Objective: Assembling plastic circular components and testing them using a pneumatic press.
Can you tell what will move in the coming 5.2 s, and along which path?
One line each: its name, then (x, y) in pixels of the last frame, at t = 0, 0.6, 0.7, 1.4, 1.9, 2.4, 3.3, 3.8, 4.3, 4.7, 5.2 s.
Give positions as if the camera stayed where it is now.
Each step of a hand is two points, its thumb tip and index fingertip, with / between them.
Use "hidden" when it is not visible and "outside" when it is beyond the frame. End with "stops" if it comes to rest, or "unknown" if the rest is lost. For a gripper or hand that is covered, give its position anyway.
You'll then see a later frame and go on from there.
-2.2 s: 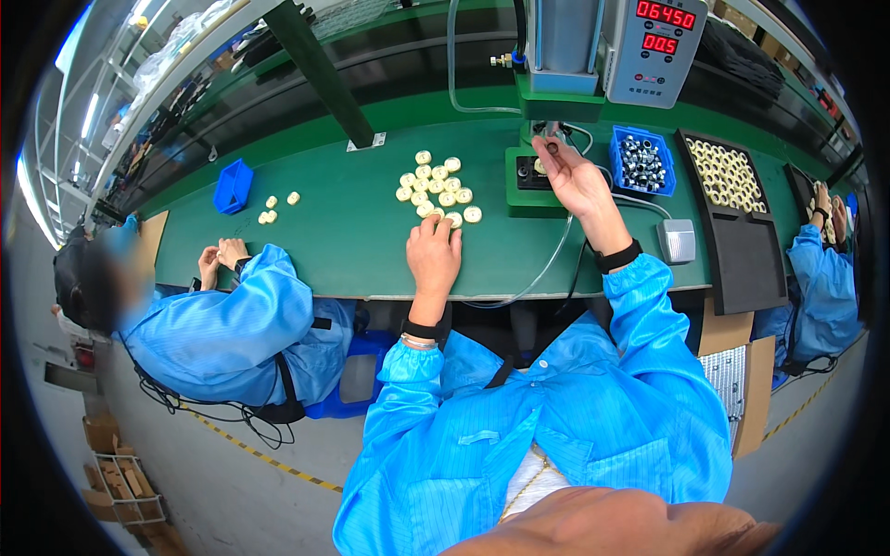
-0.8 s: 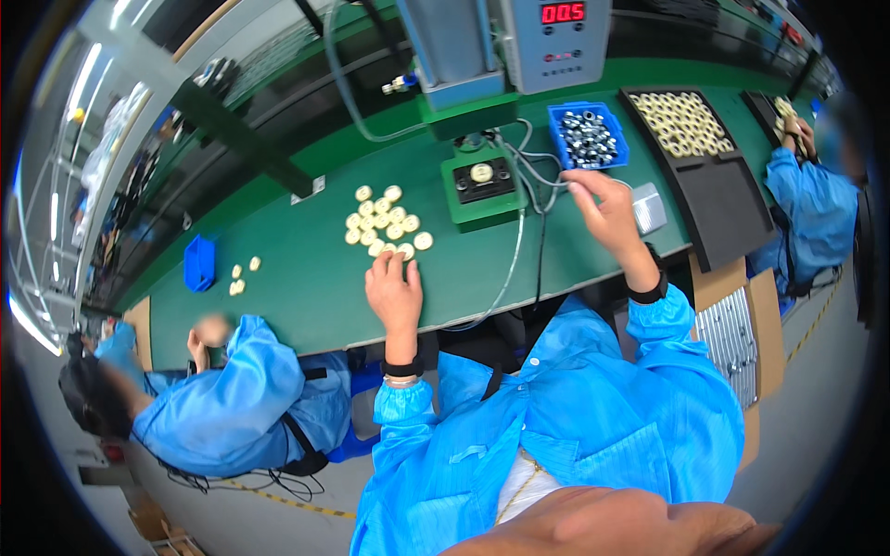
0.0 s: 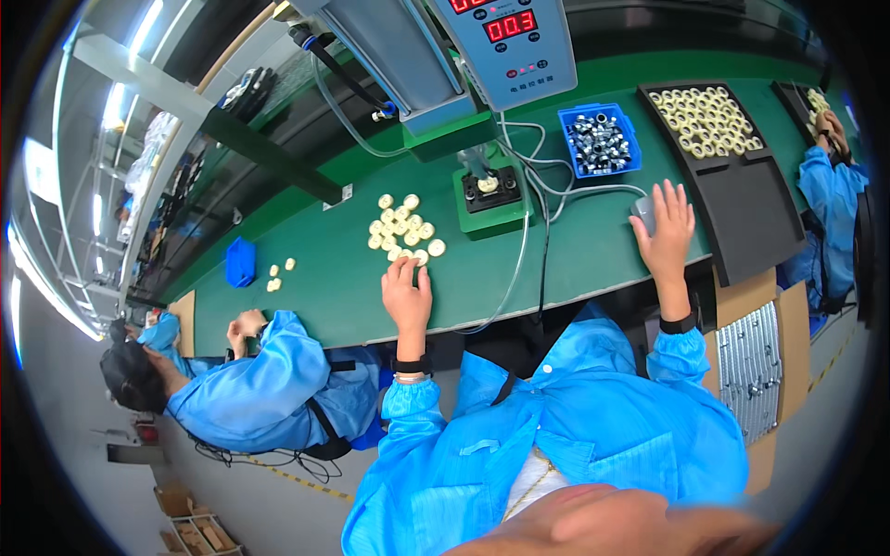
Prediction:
cream plastic disc: (488, 183) (488, 183) (488, 183) (595, 138) (745, 162) (738, 154) (731, 151) hidden hidden hidden hidden
right hand: (639, 221)/(658, 192) (598, 206)/(609, 167) (536, 201)/(542, 150) (585, 149)/(589, 137) (738, 168)/(746, 160) (735, 166)/(738, 153) (735, 160)/(732, 153) (704, 157)/(707, 132) (706, 144)/(714, 129) (701, 148)/(709, 133) (700, 149)/(715, 139)

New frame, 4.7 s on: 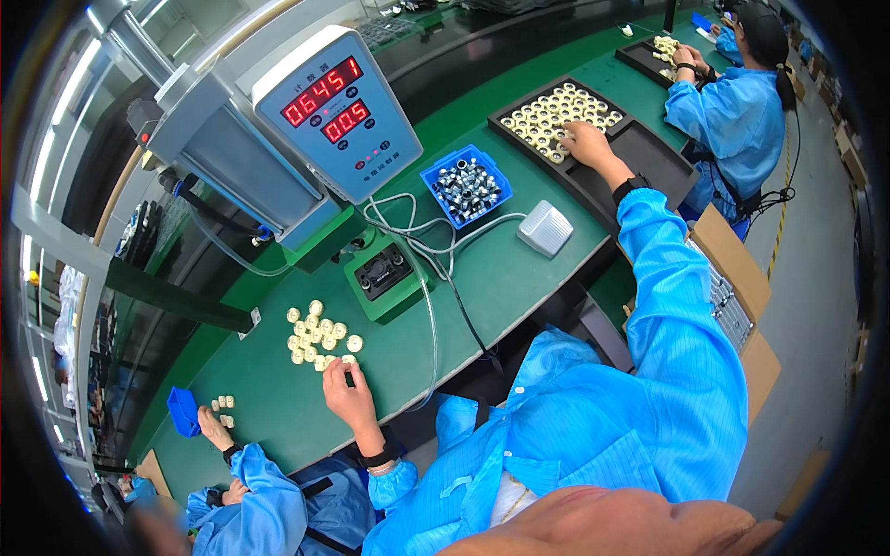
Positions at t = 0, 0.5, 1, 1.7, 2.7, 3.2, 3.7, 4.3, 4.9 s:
cream plastic disc: (348, 360) (348, 360) (349, 360) (357, 326) (372, 271) (371, 271) (360, 279) stops
small metal insert: hidden hidden hidden hidden hidden (479, 169) (458, 188) (360, 243) (357, 242)
left hand: (354, 370)/(349, 373) (352, 370)/(348, 373) (353, 370)/(348, 374) (373, 333)/(366, 331) (388, 273)/(378, 256) (389, 270)/(384, 254) (388, 282)/(376, 260) (356, 284)/(339, 274) (348, 284)/(330, 275)
right hand: (564, 148)/(567, 130) (563, 149)/(574, 133) (580, 126)/(592, 121) (523, 138)/(519, 122) (494, 185)/(477, 173) (488, 178)/(482, 173) (472, 190)/(460, 187) (381, 235)/(373, 237) (379, 230)/(369, 233)

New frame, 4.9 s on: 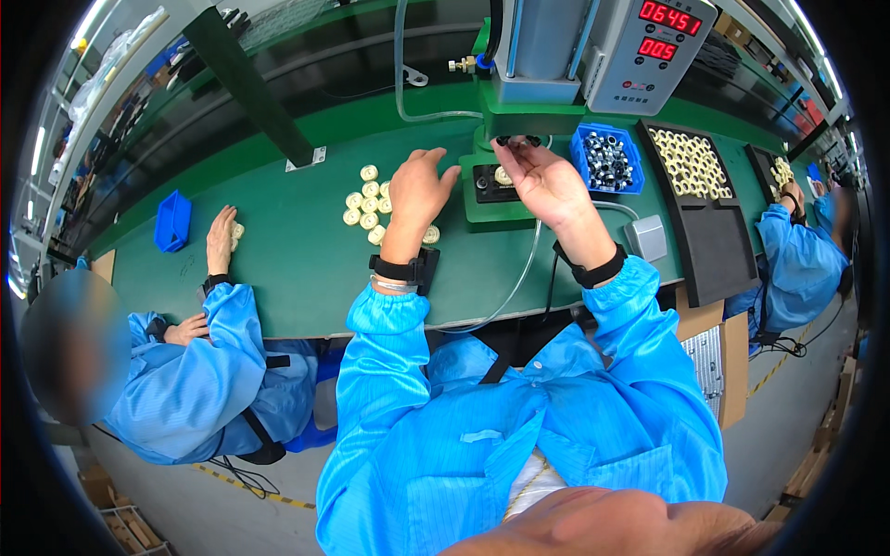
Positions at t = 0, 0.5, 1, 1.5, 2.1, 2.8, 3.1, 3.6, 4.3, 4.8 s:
cream plastic disc: (503, 175) (503, 175) (503, 175) (503, 175) (503, 175) (503, 175) (503, 175) (567, 163) (686, 213) (687, 217)
left hand: (457, 174)/(440, 155) (459, 174)/(442, 155) (464, 177)/(449, 158) (422, 213)/(408, 199) (399, 278)/(381, 251) (394, 265)/(373, 239) (398, 255)/(385, 234) (389, 256)/(378, 239) (398, 251)/(389, 224) (406, 247)/(390, 232)
right hand: (529, 144)/(521, 140) (540, 136)/(529, 134) (553, 142)/(530, 140) (647, 244)/(662, 217) (620, 244)/(642, 218) (629, 236)/(655, 210) (553, 187)/(573, 135) (541, 173)/(551, 153) (691, 219)/(691, 208) (630, 174)/(619, 162)

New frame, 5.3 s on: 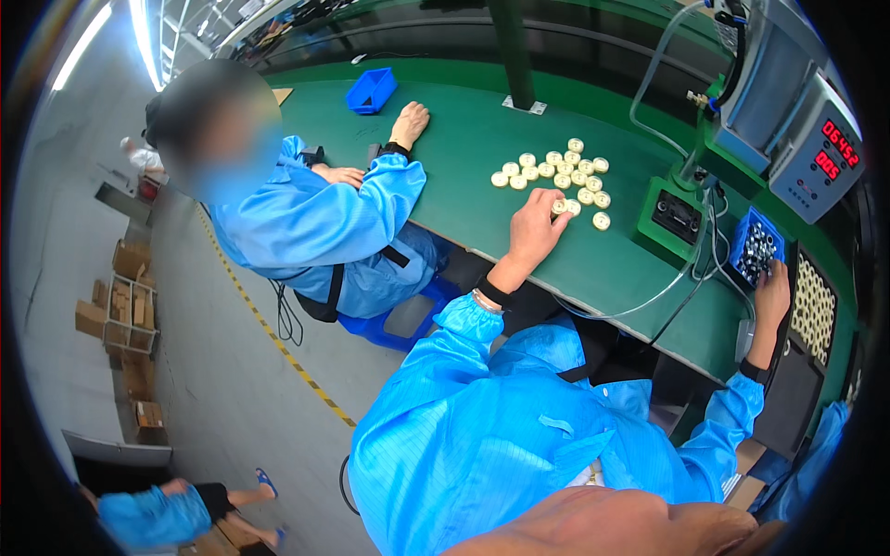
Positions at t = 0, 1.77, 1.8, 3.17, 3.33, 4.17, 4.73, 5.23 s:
cream plastic disc: (559, 207) (650, 208) (648, 205) (645, 207) (642, 208) (642, 206) (647, 209) (679, 203)
small metal insert: (769, 268) (723, 257) (722, 256) (738, 255) (735, 255) (735, 255) (734, 261) (729, 256)
left hand: (569, 219)/(560, 203) (659, 225)/(656, 208) (659, 225)/(655, 207) (656, 216)/(645, 209) (654, 216)/(644, 209) (654, 217)/(645, 207) (655, 220)/(648, 206) (676, 220)/(680, 195)
right hand: (769, 278)/(774, 265) (725, 268)/(732, 251) (725, 269)/(733, 252) (741, 267)/(748, 251) (740, 267)/(746, 252) (739, 265)/(744, 250) (739, 270)/(744, 255) (730, 267)/(736, 253)

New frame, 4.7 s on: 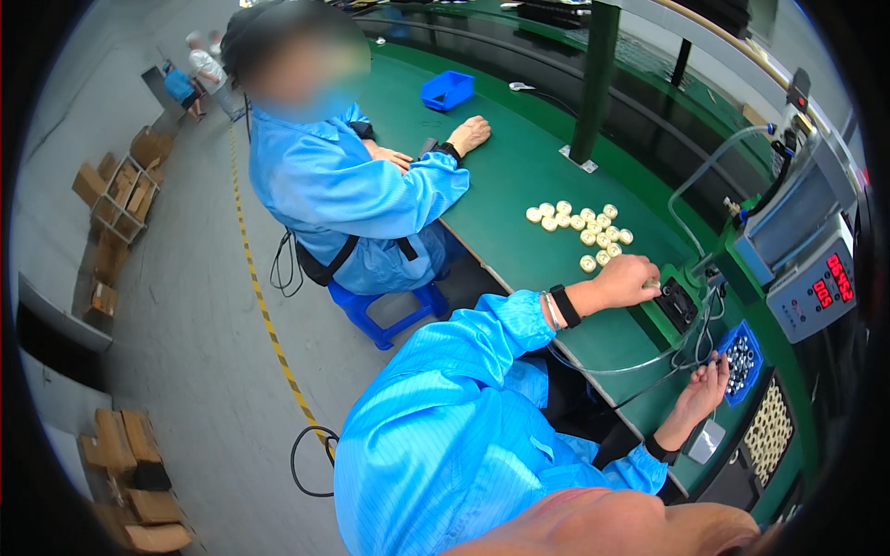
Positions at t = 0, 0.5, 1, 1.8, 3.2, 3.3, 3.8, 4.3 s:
cream plastic disc: (651, 284) (680, 287) (680, 297) (680, 297) hidden hidden (682, 296) (682, 296)
small metal insert: (713, 356) (710, 349) (708, 347) (677, 313) (676, 318) (680, 320) (708, 280) (708, 279)
left hand: (655, 296)/(652, 282) (673, 301)/(683, 281) (674, 308)/(683, 293) (679, 309)/(684, 296) (681, 310)/(683, 303) (681, 317)/(686, 306) (591, 257)/(593, 226) (544, 265)/(543, 238)
right hand: (715, 365)/(724, 354) (708, 359)/(717, 349) (707, 356)/(715, 344) (679, 323)/(686, 308) (681, 330)/(687, 315) (683, 333)/(690, 318) (697, 302)/(702, 287) (702, 287)/(706, 278)

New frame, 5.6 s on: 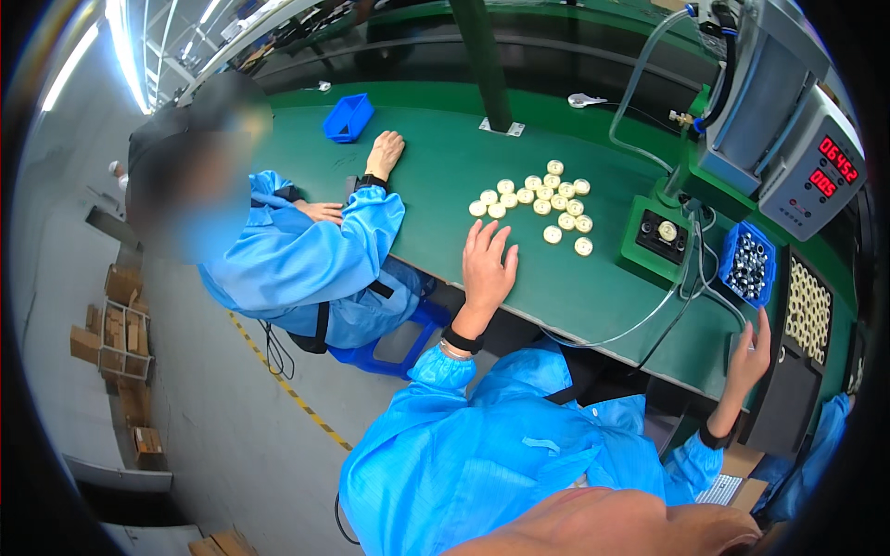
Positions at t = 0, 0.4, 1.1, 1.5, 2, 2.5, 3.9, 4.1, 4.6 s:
left hand: (514, 253)/(507, 233) (456, 189)/(429, 159) (492, 245)/(486, 231) stops
right hand: (751, 331)/(763, 313) (746, 346)/(763, 332) stops

